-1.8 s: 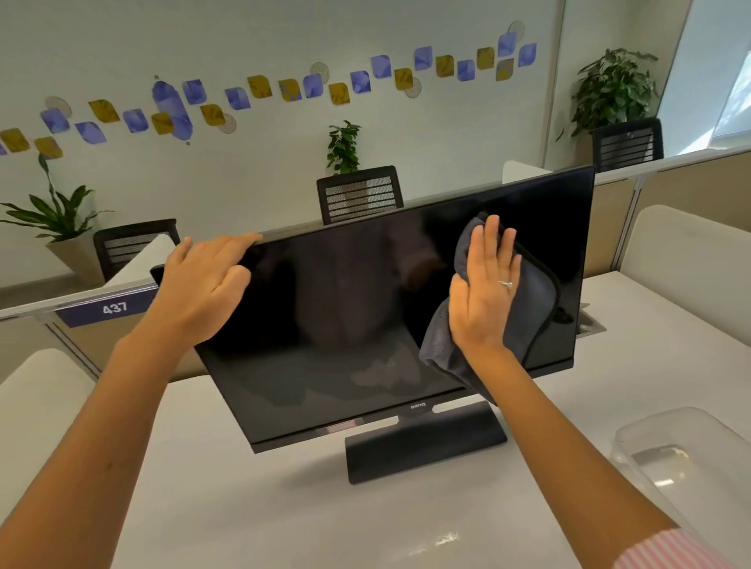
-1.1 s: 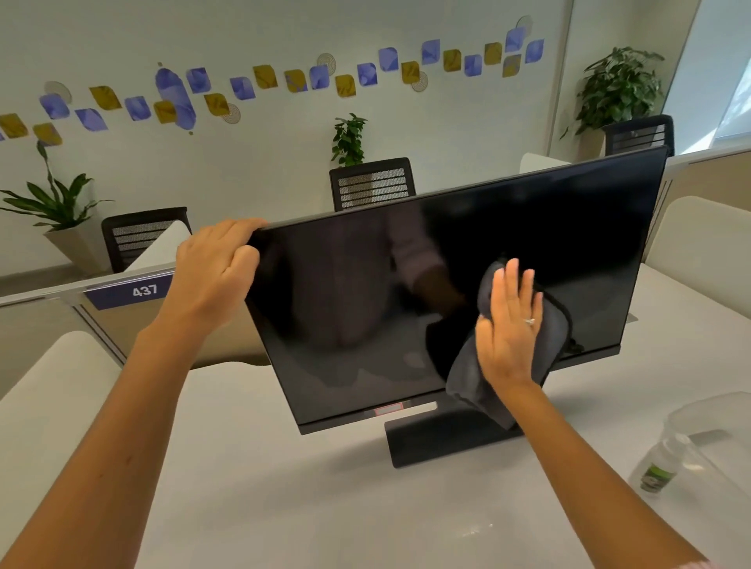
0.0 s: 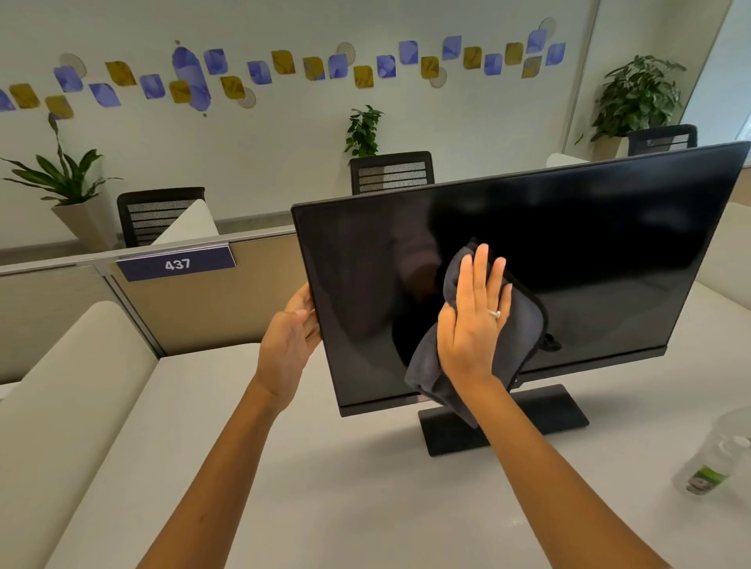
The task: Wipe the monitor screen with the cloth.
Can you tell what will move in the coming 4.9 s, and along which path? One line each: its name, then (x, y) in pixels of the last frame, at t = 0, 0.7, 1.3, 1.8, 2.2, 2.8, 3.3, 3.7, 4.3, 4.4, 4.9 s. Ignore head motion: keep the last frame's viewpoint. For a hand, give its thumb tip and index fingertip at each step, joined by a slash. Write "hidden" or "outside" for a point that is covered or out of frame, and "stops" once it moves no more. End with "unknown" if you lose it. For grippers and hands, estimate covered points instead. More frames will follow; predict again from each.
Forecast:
gray and green microfiber cloth: (481, 336) (397, 352) (381, 315) (410, 394) (392, 352) (411, 417) (392, 383) (405, 415) (439, 432) (446, 431) (426, 435)
left hand: (304, 303)/(318, 277) (290, 308)/(319, 283) (268, 302)/(317, 291) (264, 300)/(320, 299) (265, 302)/(320, 298) (276, 323)/(323, 317) (294, 357)/(337, 357) (299, 363)/(339, 361) (297, 383)/(333, 377) (292, 385)/(331, 380) (288, 383)/(332, 382)
right hand: (454, 295)/(468, 251) (337, 338)/(323, 303) (327, 293)/(315, 251) (357, 381)/(341, 350) (342, 336)/(330, 302) (366, 409)/(340, 379) (353, 362)/(345, 334) (357, 401)/(343, 379) (400, 414)/(393, 391) (418, 411)/(410, 389) (365, 424)/(361, 397)

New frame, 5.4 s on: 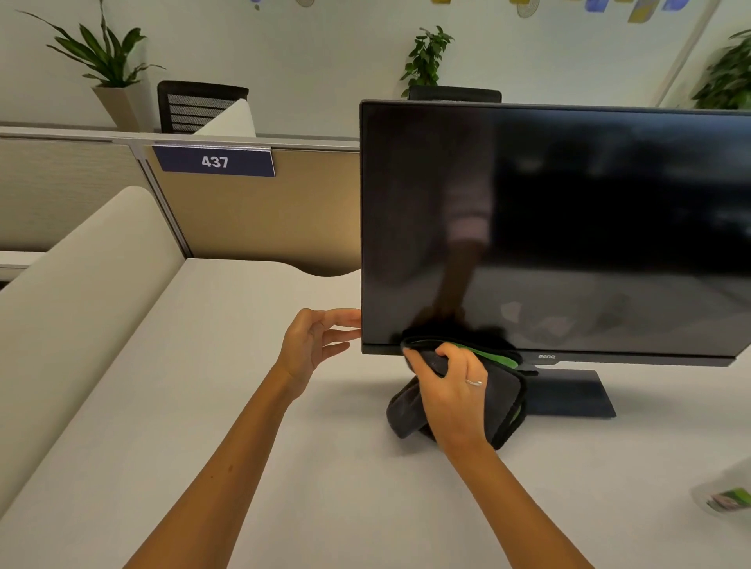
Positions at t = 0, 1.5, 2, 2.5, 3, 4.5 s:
gray and green microfiber cloth: (464, 394) (569, 354) (529, 390) (546, 342) (513, 398) (657, 401)
left hand: (323, 309)/(363, 316) (462, 139)/(449, 70) (491, 116)/(474, 98) (467, 138)/(473, 99) (477, 139)/(478, 100) (696, 138)/(673, 107)
right hand: (406, 366)/(423, 350) (531, 323)/(535, 289) (472, 365)/(474, 344) (500, 304)/(494, 275) (462, 391)/(472, 354) (637, 360)/(643, 340)

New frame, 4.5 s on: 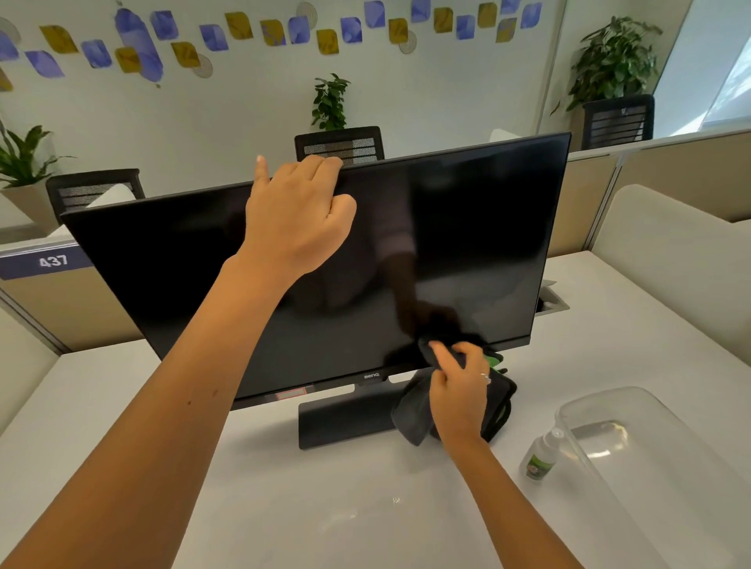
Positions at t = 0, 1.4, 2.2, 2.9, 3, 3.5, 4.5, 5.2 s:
gray and green microfiber cloth: (458, 393) (474, 401) (509, 371) (563, 272) (555, 297) (513, 373) (532, 351) (519, 361)
left hand: (333, 192)/(335, 165) (447, 172)/(419, 166) (432, 180)/(421, 154) (427, 182)/(424, 155) (427, 182)/(423, 152) (425, 184)/(423, 155) (424, 187)/(421, 154) (422, 191)/(421, 153)
right hand: (438, 361)/(440, 341) (438, 364)/(436, 345) (519, 332)/(533, 317) (544, 215)/(562, 187) (540, 239)/(557, 212) (510, 330)/(534, 310) (524, 305)/(534, 281) (503, 316)/(509, 294)

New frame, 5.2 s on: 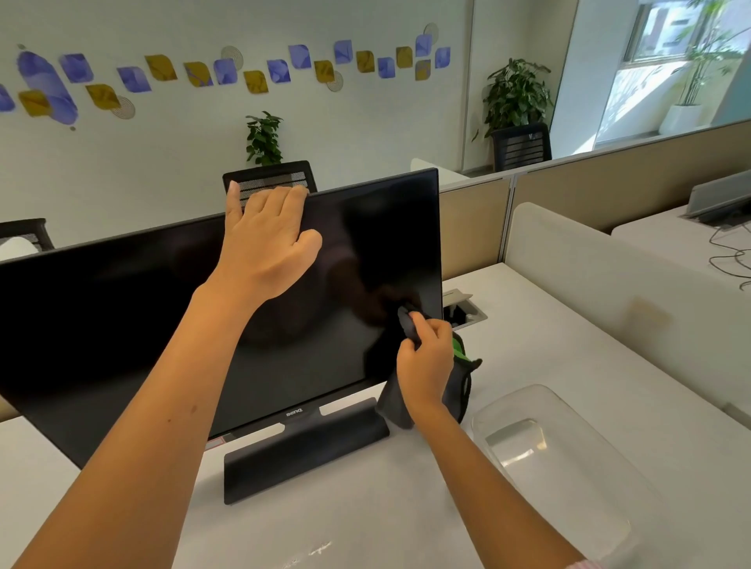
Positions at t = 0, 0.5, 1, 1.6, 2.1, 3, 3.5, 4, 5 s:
gray and green microfiber cloth: (429, 375) (457, 275) (449, 264) (346, 295) (216, 323) (29, 374) (126, 451) (217, 471) (191, 470)
left hand: (302, 229)/(302, 194) (304, 229)/(304, 192) (283, 214)/(298, 185) (84, 259)/(132, 223) outside outside outside outside outside
right hand: (411, 335)/(415, 313) (436, 213)/(443, 182) (428, 199)/(439, 166) (302, 233)/(309, 199) (141, 276)/(143, 239) outside (55, 437)/(42, 417) (210, 440)/(205, 418) (131, 477)/(107, 467)

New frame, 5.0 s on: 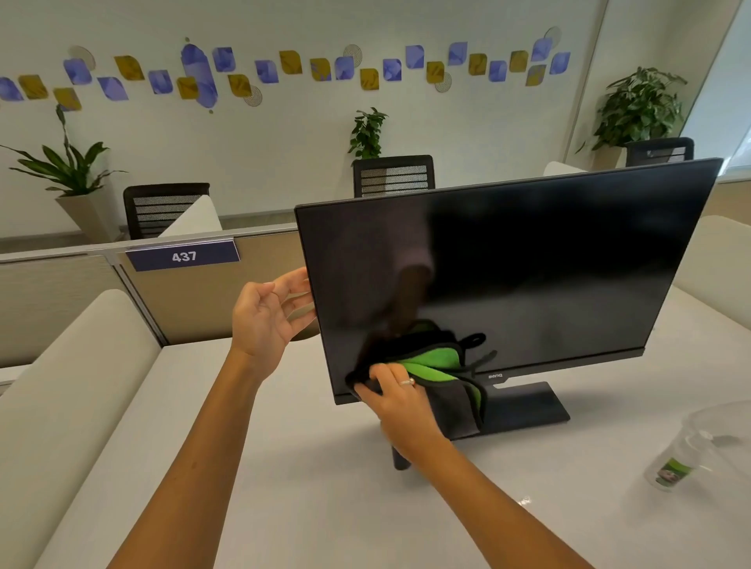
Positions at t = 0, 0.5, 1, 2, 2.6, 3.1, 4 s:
gray and green microfiber cloth: (427, 405) (501, 334) (407, 396) (515, 419) (548, 392) (593, 325) (650, 298)
left hand: (271, 281)/(311, 268) (272, 282)/(310, 267) (272, 285)/(310, 269) (280, 287)/(311, 268) (352, 217)/(318, 174) (466, 211)/(450, 185) (472, 199)/(466, 180)
right hand: (374, 399)/(360, 385) (450, 297)/(442, 274) (352, 381)/(336, 369) (475, 394)/(474, 376) (573, 353)/(582, 331) (574, 275)/(580, 249) (622, 248)/(632, 225)

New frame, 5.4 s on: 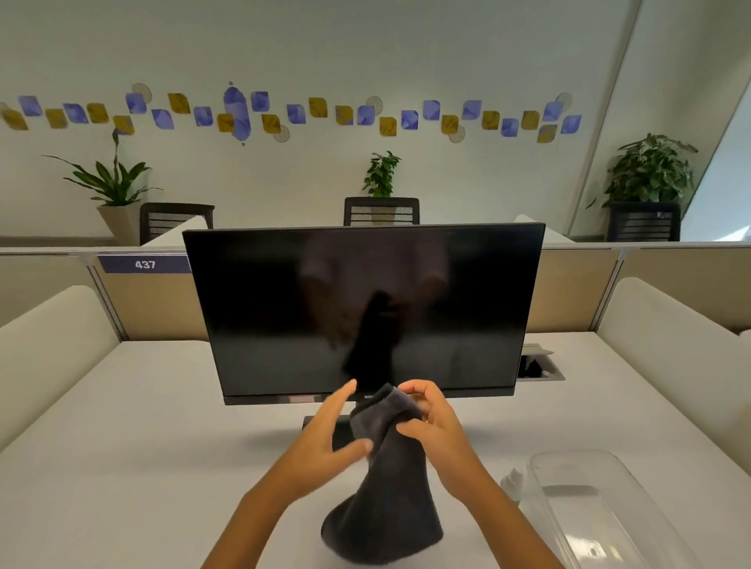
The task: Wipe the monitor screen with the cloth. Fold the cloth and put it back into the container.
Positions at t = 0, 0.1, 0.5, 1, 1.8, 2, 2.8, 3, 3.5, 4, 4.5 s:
gray and green microfiber cloth: (387, 481) (395, 491) (400, 519) (348, 521) (341, 562) outside outside outside outside outside (523, 548)
left hand: (374, 441)/(361, 380) (381, 466)/(372, 404) (373, 475)/(373, 471) (327, 486)/(333, 470) (323, 497)/(325, 489) outside outside/(327, 552) outside/(329, 552) outside/(329, 565) outside/(368, 566) (530, 552)/(507, 507)
right hand: (396, 424)/(394, 393) (395, 440)/(391, 408) (417, 454)/(414, 410) (395, 474)/(391, 454) (395, 498)/(387, 494) outside/(393, 564) outside/(376, 532) outside/(378, 535) outside/(425, 544) (421, 545)/(432, 508) (560, 514)/(539, 492)

